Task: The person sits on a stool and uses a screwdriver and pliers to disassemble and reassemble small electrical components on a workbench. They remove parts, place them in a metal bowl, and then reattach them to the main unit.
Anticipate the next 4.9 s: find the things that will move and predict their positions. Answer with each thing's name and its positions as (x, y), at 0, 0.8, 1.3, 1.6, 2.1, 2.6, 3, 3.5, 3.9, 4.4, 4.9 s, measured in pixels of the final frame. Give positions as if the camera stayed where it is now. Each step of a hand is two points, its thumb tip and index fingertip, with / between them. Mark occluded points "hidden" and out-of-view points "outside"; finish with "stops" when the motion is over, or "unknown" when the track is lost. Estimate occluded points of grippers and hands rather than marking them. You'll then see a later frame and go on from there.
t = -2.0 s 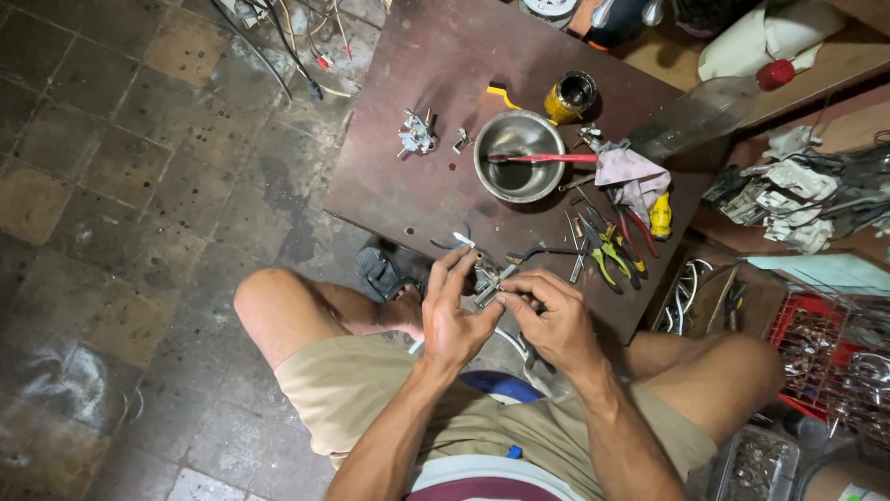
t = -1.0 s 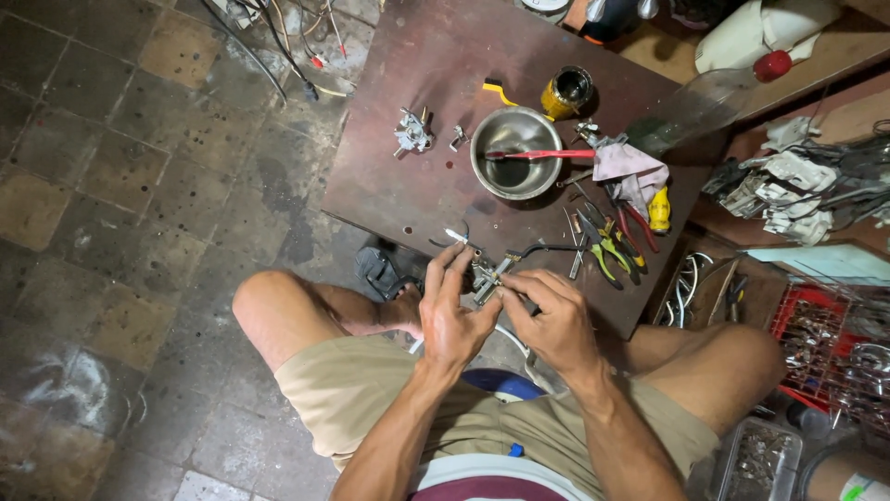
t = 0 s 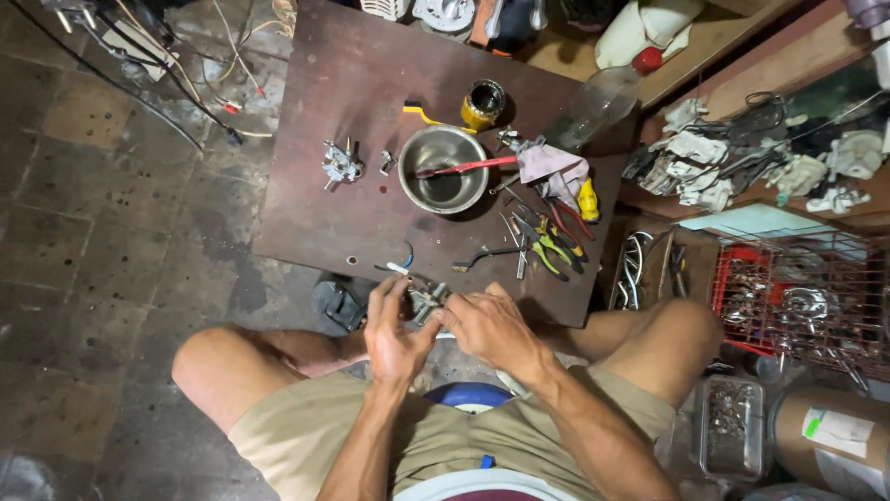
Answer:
small metal valve assembly with brass stem: (426, 301) (404, 300) (407, 297) (401, 295) (406, 273) (406, 279) (402, 283) stops
red-handled screwdriver: hidden hidden hidden (561, 212) (524, 254) (478, 298) (476, 298) (483, 301) stops
left hand: (440, 312)/(408, 278) (425, 304)/(389, 279) (422, 302)/(386, 277) (419, 300)/(384, 275) (423, 280)/(390, 256) (420, 286)/(391, 258) (418, 289)/(392, 263) (419, 291)/(397, 265) stops
right hand: (440, 313)/(456, 320) (546, 216)/(541, 213) (532, 216)/(534, 211) (540, 209)/(537, 204) (519, 257)/(508, 241) (462, 304)/(457, 295) (459, 305)/(455, 296) (458, 310)/(468, 306) (460, 312)/(474, 311) (455, 302)/(470, 305) (450, 312)/(458, 290)

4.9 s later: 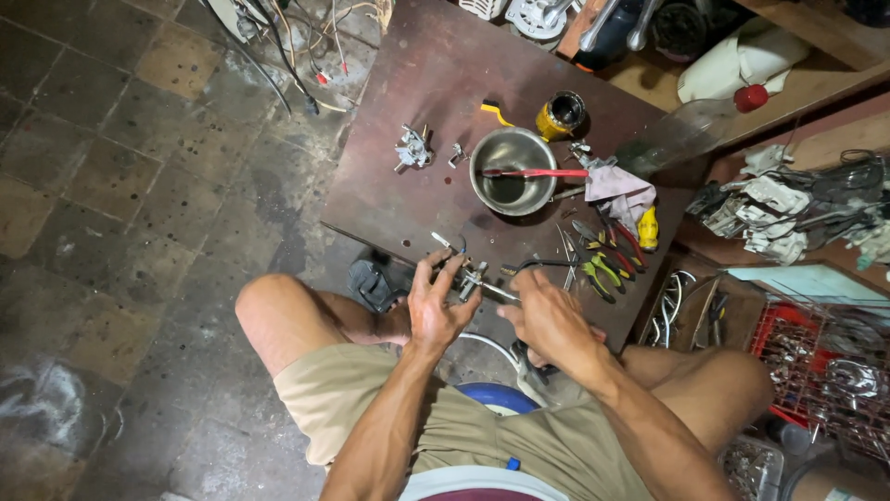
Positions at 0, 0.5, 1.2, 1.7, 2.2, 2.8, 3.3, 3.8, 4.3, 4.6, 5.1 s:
small metal valve assembly with brass stem: (469, 278) (471, 279) (472, 281) (471, 281) (475, 285) (448, 257) (450, 249) (439, 249) (382, 190) (385, 191) (389, 167)
small metal valve assembly with white-tipped wire: (413, 149) (413, 149) (413, 149) (413, 149) (413, 149) (413, 149) (413, 149) (413, 149) (413, 149) (411, 145) (429, 138)
red-handled screwdriver: (540, 308) (543, 311) (542, 313) (545, 312) (543, 320) (535, 280) (548, 259) (547, 256) stops
left hand: (478, 287)/(464, 258) (480, 286)/(466, 260) (481, 287)/(465, 262) (481, 290)/(464, 260) (484, 294)/(470, 266) (465, 265)/(437, 237) (456, 267)/(434, 229) (443, 268)/(422, 231) (389, 203)/(374, 169) (392, 196)/(374, 171) (382, 175)/(386, 160)
right hand: (502, 312)/(513, 291) (507, 306)/(518, 309) (495, 311)/(507, 299) (501, 305)/(514, 314) (497, 304)/(504, 311) (505, 268)/(499, 260) (516, 259)/(510, 249) (517, 260)/(510, 248) (498, 242)/(495, 233) (406, 157)/(415, 143) (435, 141)/(438, 132)

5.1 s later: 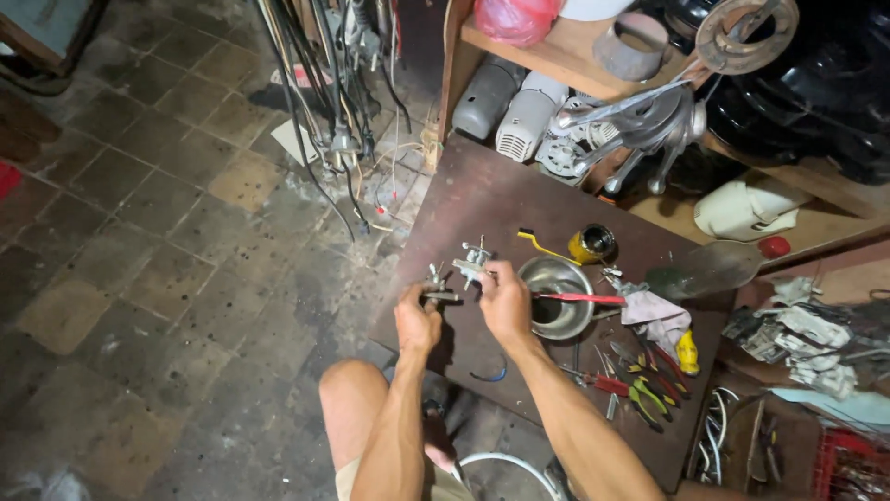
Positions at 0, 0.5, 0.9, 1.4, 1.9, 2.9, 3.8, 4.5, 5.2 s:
small metal valve assembly with brass stem: (437, 291) (435, 296) (418, 294) stops
small metal valve assembly with white-tipped wire: (474, 266) (507, 343) (514, 359) (460, 345) (407, 310) (524, 393) stops
left hand: (433, 300)/(437, 287) (440, 313)/(428, 286) (504, 347)/(520, 336) (450, 333)/(464, 315) (391, 303)/(396, 281) (514, 388)/(522, 371) (521, 406)/(515, 375) stops
right hand: (485, 275)/(489, 268) (532, 356)/(533, 345) (545, 372)/(543, 363) (602, 319)/(606, 323) (602, 320)/(605, 317) (553, 404)/(549, 392) (546, 410)/(541, 405) (544, 414)/(546, 413) (549, 413)/(551, 416)

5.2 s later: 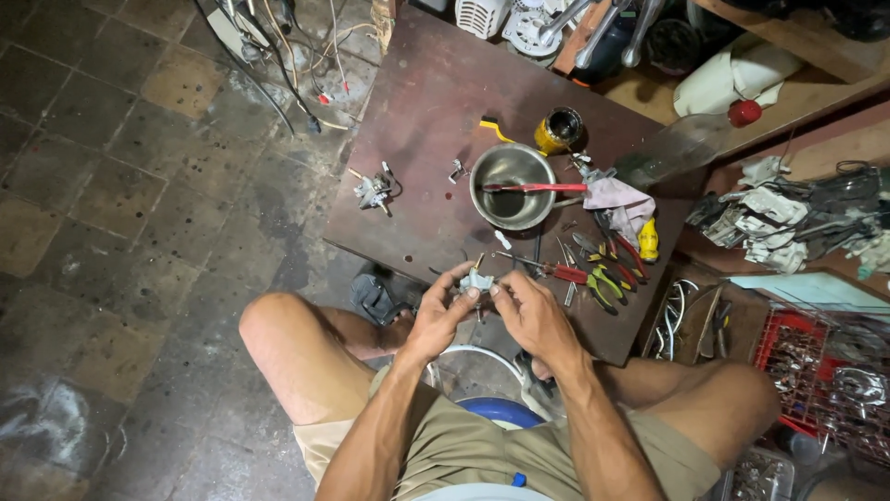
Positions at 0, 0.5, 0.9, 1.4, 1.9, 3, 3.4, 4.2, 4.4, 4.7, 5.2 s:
small metal valve assembly with white-tipped wire: (477, 281) (478, 281) (480, 286) (476, 285) (474, 284) (437, 262) (439, 263) (445, 266) (448, 270) (455, 273) (460, 281)
red-handled screwdriver: (547, 269) (547, 269) (547, 269) (547, 269) (547, 269) (519, 293) (521, 291) (523, 291) (523, 305) (530, 314) (529, 312)
left hand: (475, 291)/(473, 265) (476, 295)/(471, 265) (485, 300)/(476, 265) (477, 297)/(472, 266) (477, 295)/(471, 268) (459, 272)/(431, 237) (462, 277)/(436, 240) (466, 282)/(445, 243) (469, 286)/(451, 247) (476, 294)/(459, 252) (481, 296)/(466, 255)

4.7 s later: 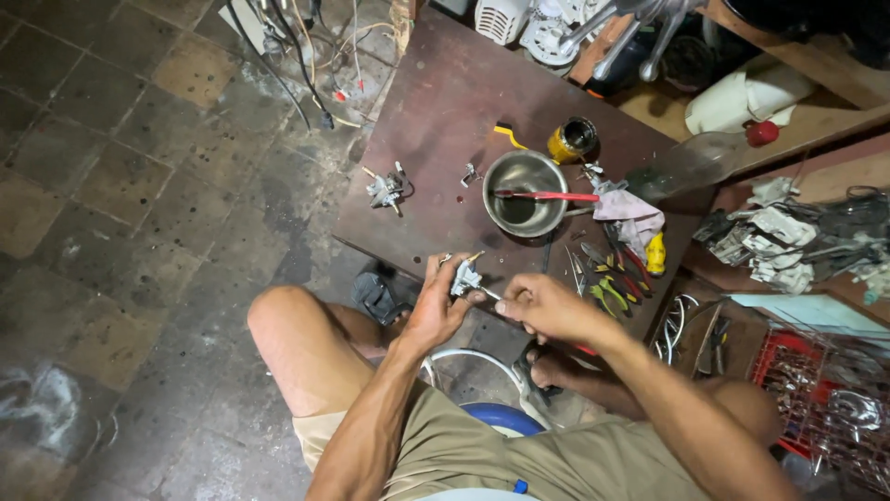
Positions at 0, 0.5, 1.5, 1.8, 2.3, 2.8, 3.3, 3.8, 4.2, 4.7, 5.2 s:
small metal valve assembly with white-tipped wire: (466, 277) (471, 284) (481, 290) (477, 288) (478, 290) (448, 275) (459, 282) stops
red-handled screwdriver: (540, 321) (538, 319) (548, 326) (541, 327) (546, 336) (539, 409) (530, 348) (519, 339) (522, 336) (526, 325) (530, 334)
left hand: (486, 298)/(471, 256) (491, 301)/(478, 259) (493, 307)/(484, 267) (488, 301)/(480, 263) (488, 301)/(482, 265) (473, 287)/(454, 253) (492, 325)/(468, 261) (491, 320)/(468, 265) (489, 318)/(468, 265) (490, 309)/(468, 260) (489, 308)/(473, 263)
right hand: (503, 309)/(504, 303) (509, 303)/(513, 317) (503, 307)/(501, 317) (502, 308)/(506, 304) (494, 298)/(498, 316) (528, 371)/(523, 369) (515, 362)/(513, 324) (502, 348)/(494, 322) (510, 352)/(503, 320) (527, 331)/(519, 321) (524, 326)/(520, 325)

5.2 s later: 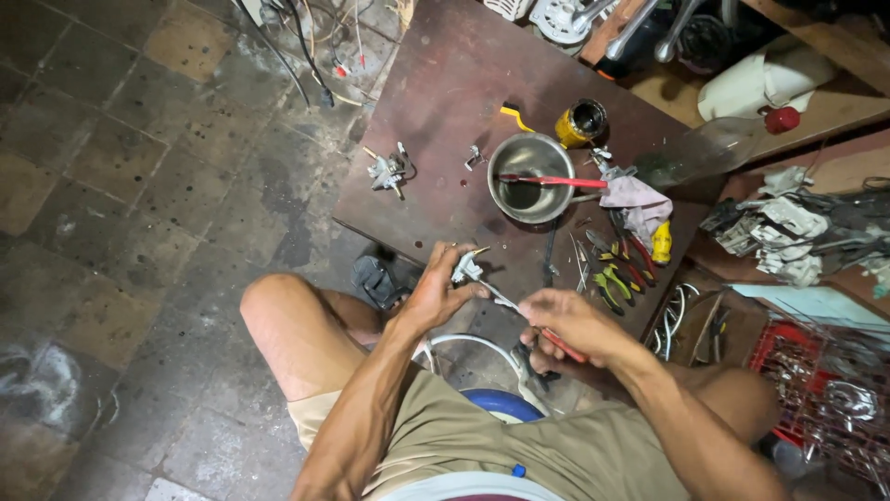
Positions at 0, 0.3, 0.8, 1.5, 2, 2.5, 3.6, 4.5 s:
small metal valve assembly with white-tipped wire: (467, 267) (462, 260) (463, 263) (467, 266) (468, 263) (430, 222) (455, 194) (438, 124)
red-handled screwdriver: (533, 321) (532, 307) (530, 309) (535, 323) (536, 323) (576, 288) (574, 283) (578, 275)
left hand: (491, 295)/(476, 248) (488, 287)/(469, 240) (487, 290)/(472, 242) (490, 297)/(474, 248) (490, 284)/(475, 242) (404, 212)/(434, 216) (452, 181)/(461, 195) (431, 111)/(411, 136)
right hand: (527, 313)/(522, 313) (524, 319)/(526, 304) (520, 326)/(534, 308) (520, 310)/(512, 325) (508, 295)/(508, 310) (565, 281)/(566, 274) (567, 282)/(568, 265) (566, 276)/(570, 255)

